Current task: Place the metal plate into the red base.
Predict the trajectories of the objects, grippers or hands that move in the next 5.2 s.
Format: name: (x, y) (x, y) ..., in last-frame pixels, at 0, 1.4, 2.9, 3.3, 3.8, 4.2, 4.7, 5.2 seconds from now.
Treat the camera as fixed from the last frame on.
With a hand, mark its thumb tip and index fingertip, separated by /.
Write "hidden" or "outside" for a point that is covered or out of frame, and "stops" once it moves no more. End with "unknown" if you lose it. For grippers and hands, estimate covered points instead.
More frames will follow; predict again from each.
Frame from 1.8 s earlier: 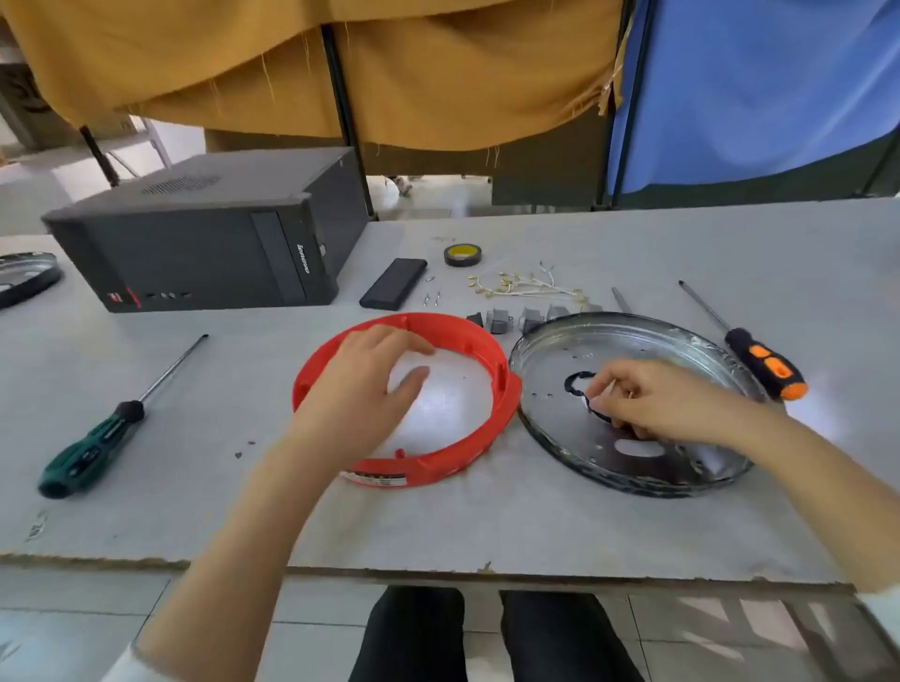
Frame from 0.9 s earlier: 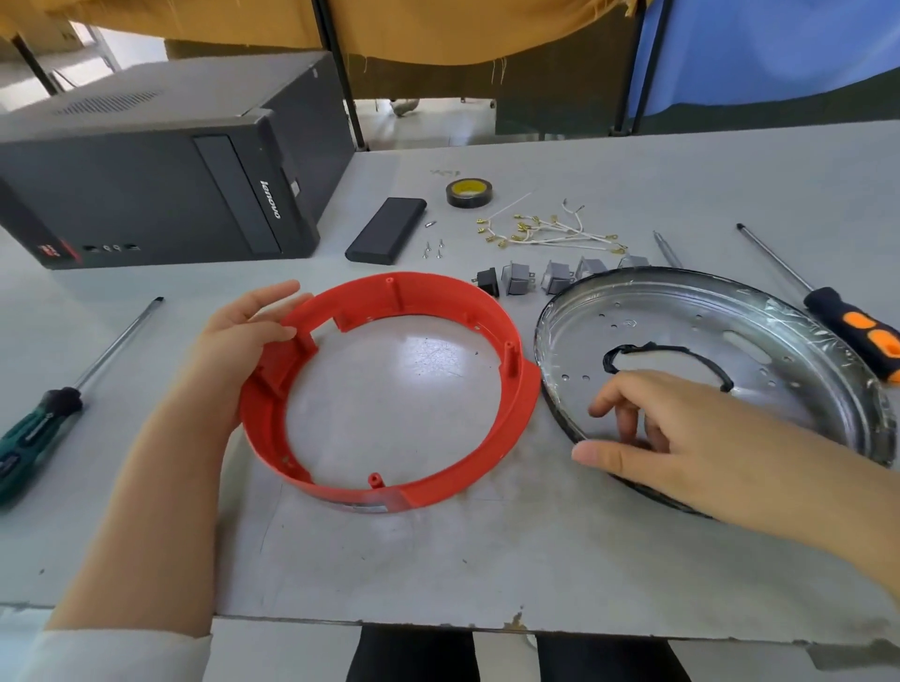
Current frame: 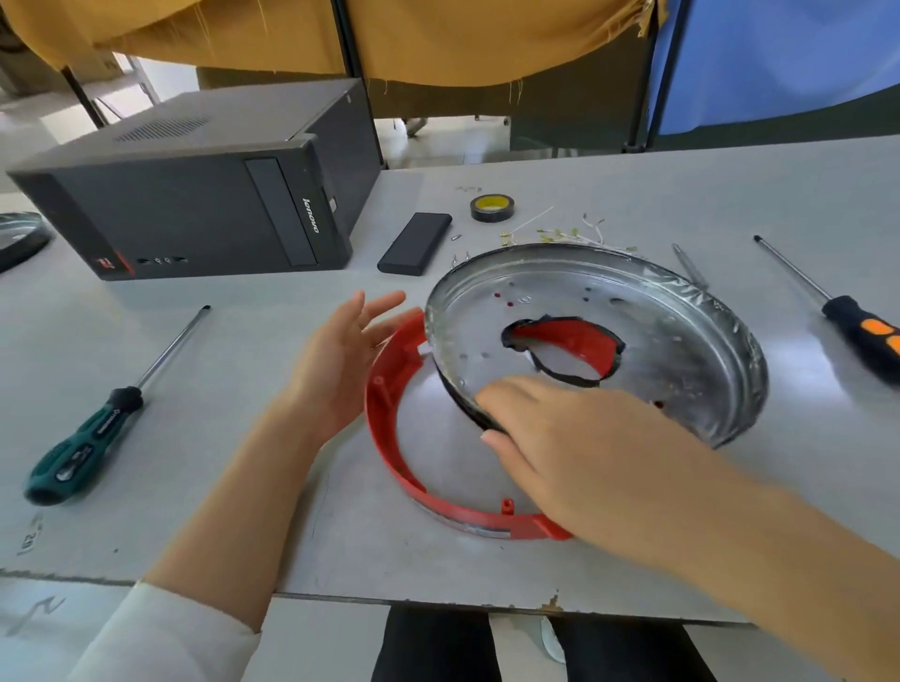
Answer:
round metal plate: (596, 345) (552, 374) (580, 365) (578, 370) (590, 346) (580, 371) (573, 374) (580, 362)
red plastic ring base: (506, 422) (531, 432) (534, 429) (534, 429) (550, 421) (552, 417) (550, 418) (557, 417)
left hand: (369, 296)/(407, 299) (370, 280)/(437, 296) (429, 335)/(436, 292) (378, 300)/(391, 273) (436, 435)/(431, 302) (439, 446)/(431, 306) (421, 453)/(434, 310) (437, 449)/(441, 314)
right hand: (482, 429)/(507, 430) (473, 411)/(523, 399) (480, 385)/(538, 383) (507, 404)/(517, 390) (546, 410)/(553, 386) (518, 430)/(550, 399) (515, 419)/(524, 403) (523, 392)/(551, 403)

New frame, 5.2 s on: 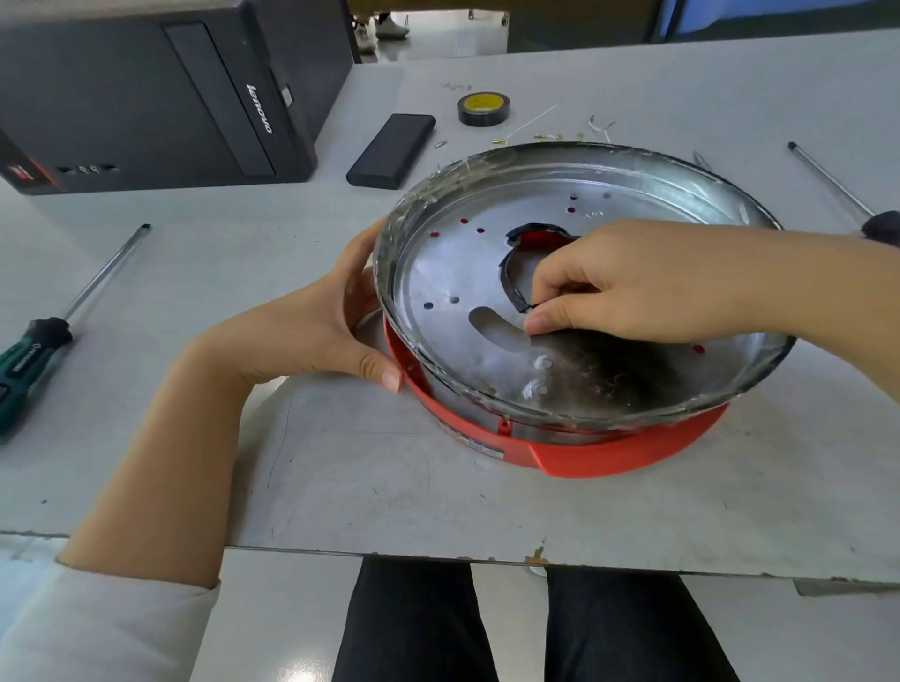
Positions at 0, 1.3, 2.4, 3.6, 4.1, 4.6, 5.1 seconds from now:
left hand: (409, 388)/(417, 231) (410, 385)/(431, 247) (411, 385)/(438, 283) (406, 385)/(439, 276) (416, 381)/(444, 266) stops
right hand: (513, 322)/(545, 335) (529, 419)/(556, 346) stops

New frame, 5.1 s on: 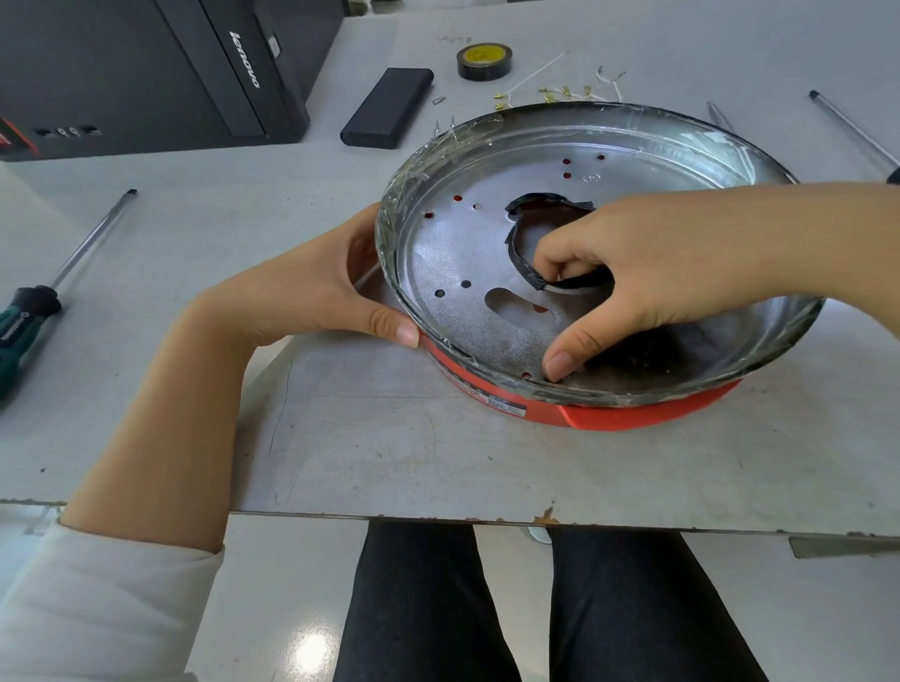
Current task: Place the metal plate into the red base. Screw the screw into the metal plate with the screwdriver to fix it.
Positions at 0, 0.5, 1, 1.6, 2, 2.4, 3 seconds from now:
red plastic ring base: (577, 307) (587, 323) stops
small screw: hidden hidden hidden hidden (421, 87) (522, 97) (514, 174)
left hand: (413, 339)/(444, 223) (397, 233)/(429, 207) (388, 145)/(396, 133) (451, 124)/(457, 127) (414, 84)/(419, 81) (514, 105)/(515, 83) (469, 141)/(466, 97)
right hand: (546, 375)/(549, 307) (672, 80)/(668, 107) (691, 150)/(688, 165) (692, 147)/(685, 164) (735, 108)/(717, 121) (540, 158)/(514, 136) (506, 165)/(513, 182)

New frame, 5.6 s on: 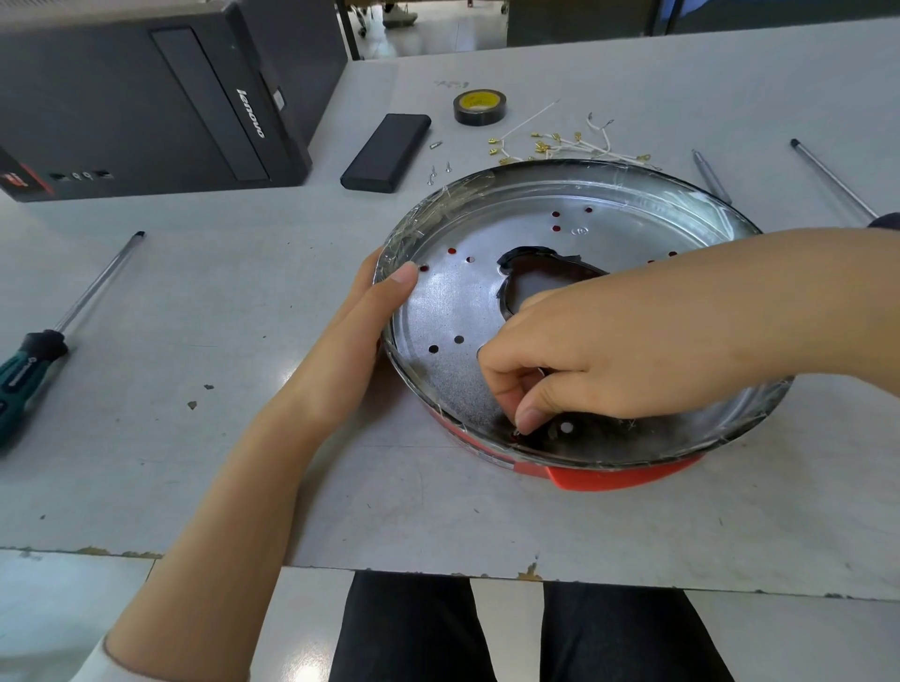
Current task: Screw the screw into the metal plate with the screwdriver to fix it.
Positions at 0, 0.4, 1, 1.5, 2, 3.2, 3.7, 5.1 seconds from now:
orange and black screwdriver: (875, 217) (875, 217) (875, 217) (875, 217) (875, 217) (858, 235) (834, 235) outside
left hand: (413, 272)/(435, 250) (411, 271)/(433, 245) (411, 272)/(436, 246) (413, 272)/(437, 248) (401, 256)/(444, 251) (355, 240)/(456, 247) (369, 242)/(452, 241) (336, 198)/(388, 236)

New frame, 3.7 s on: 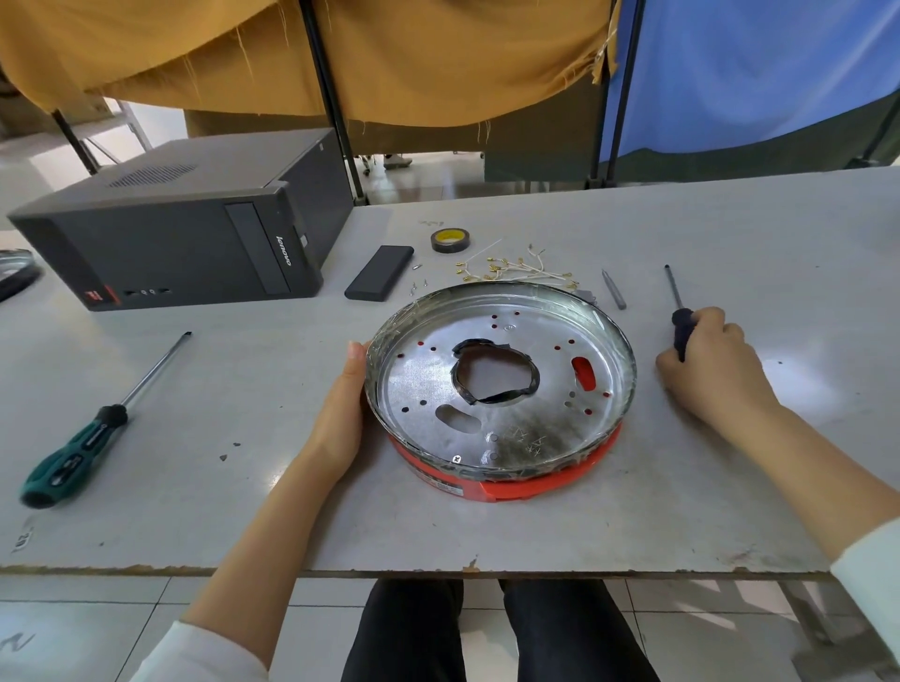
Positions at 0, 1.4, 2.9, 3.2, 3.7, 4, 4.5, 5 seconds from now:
orange and black screwdriver: (685, 326) (401, 163) (410, 229) (424, 228) (438, 228) (451, 233) (482, 238) (434, 218)
left hand: (363, 335)/(419, 334) (345, 311)/(373, 331) (386, 360)/(397, 330) (391, 351)/(401, 329) (471, 488)/(454, 453) (464, 476)/(455, 457) stops
right hand: (679, 352)/(699, 331) (422, 25)/(457, 62) (382, 121)/(432, 109) (392, 115)/(444, 112) (403, 115)/(453, 111) (413, 117)/(462, 114) (447, 111)/(500, 117) (376, 132)/(431, 101)

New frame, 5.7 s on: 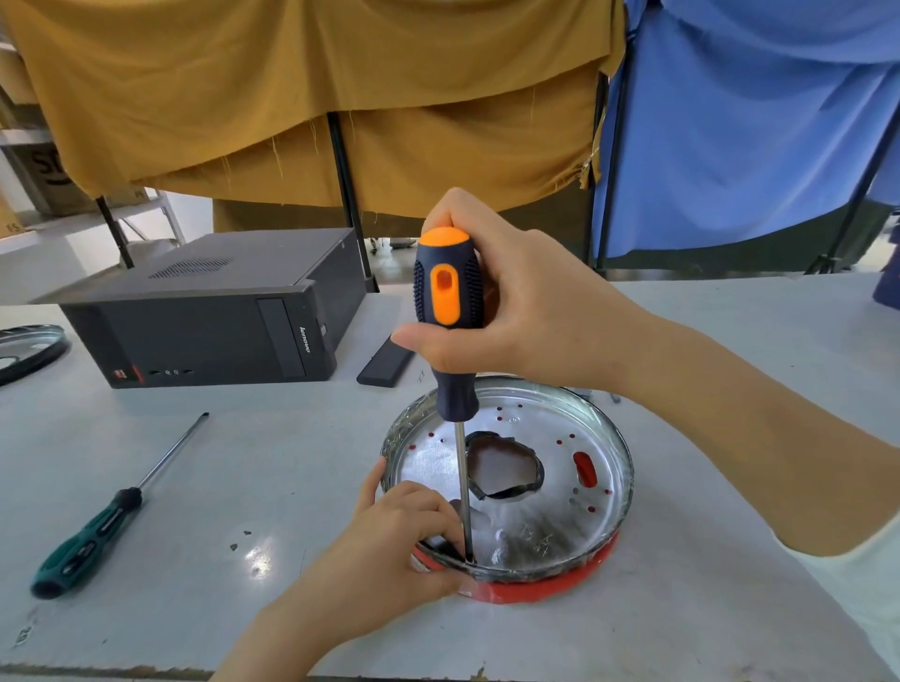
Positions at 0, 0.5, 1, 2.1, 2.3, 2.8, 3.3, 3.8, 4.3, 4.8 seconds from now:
orange and black screwdriver: (456, 394) (456, 391) (470, 374) (474, 357) (476, 358) (485, 360) (479, 362) (465, 366) stops
small screw: (470, 561) (470, 560) (479, 536) (480, 530) stops
left hand: (471, 576)/(452, 571) (471, 572)/(462, 552) (482, 548)/(473, 527) (485, 542)/(475, 522) (485, 541)/(475, 522) (484, 541)/(477, 523) (484, 543)/(478, 523) (414, 449)/(408, 404) (405, 450)/(417, 423) (407, 456)/(427, 482)
right hand: (383, 329)/(427, 266) (417, 339)/(426, 295) (433, 316)/(444, 265) (438, 305)/(448, 255) (426, 300)/(444, 265) (429, 303)/(450, 273) (415, 285)/(432, 258) (448, 296)/(407, 256) (452, 276)/(398, 246) (448, 274)/(393, 251)

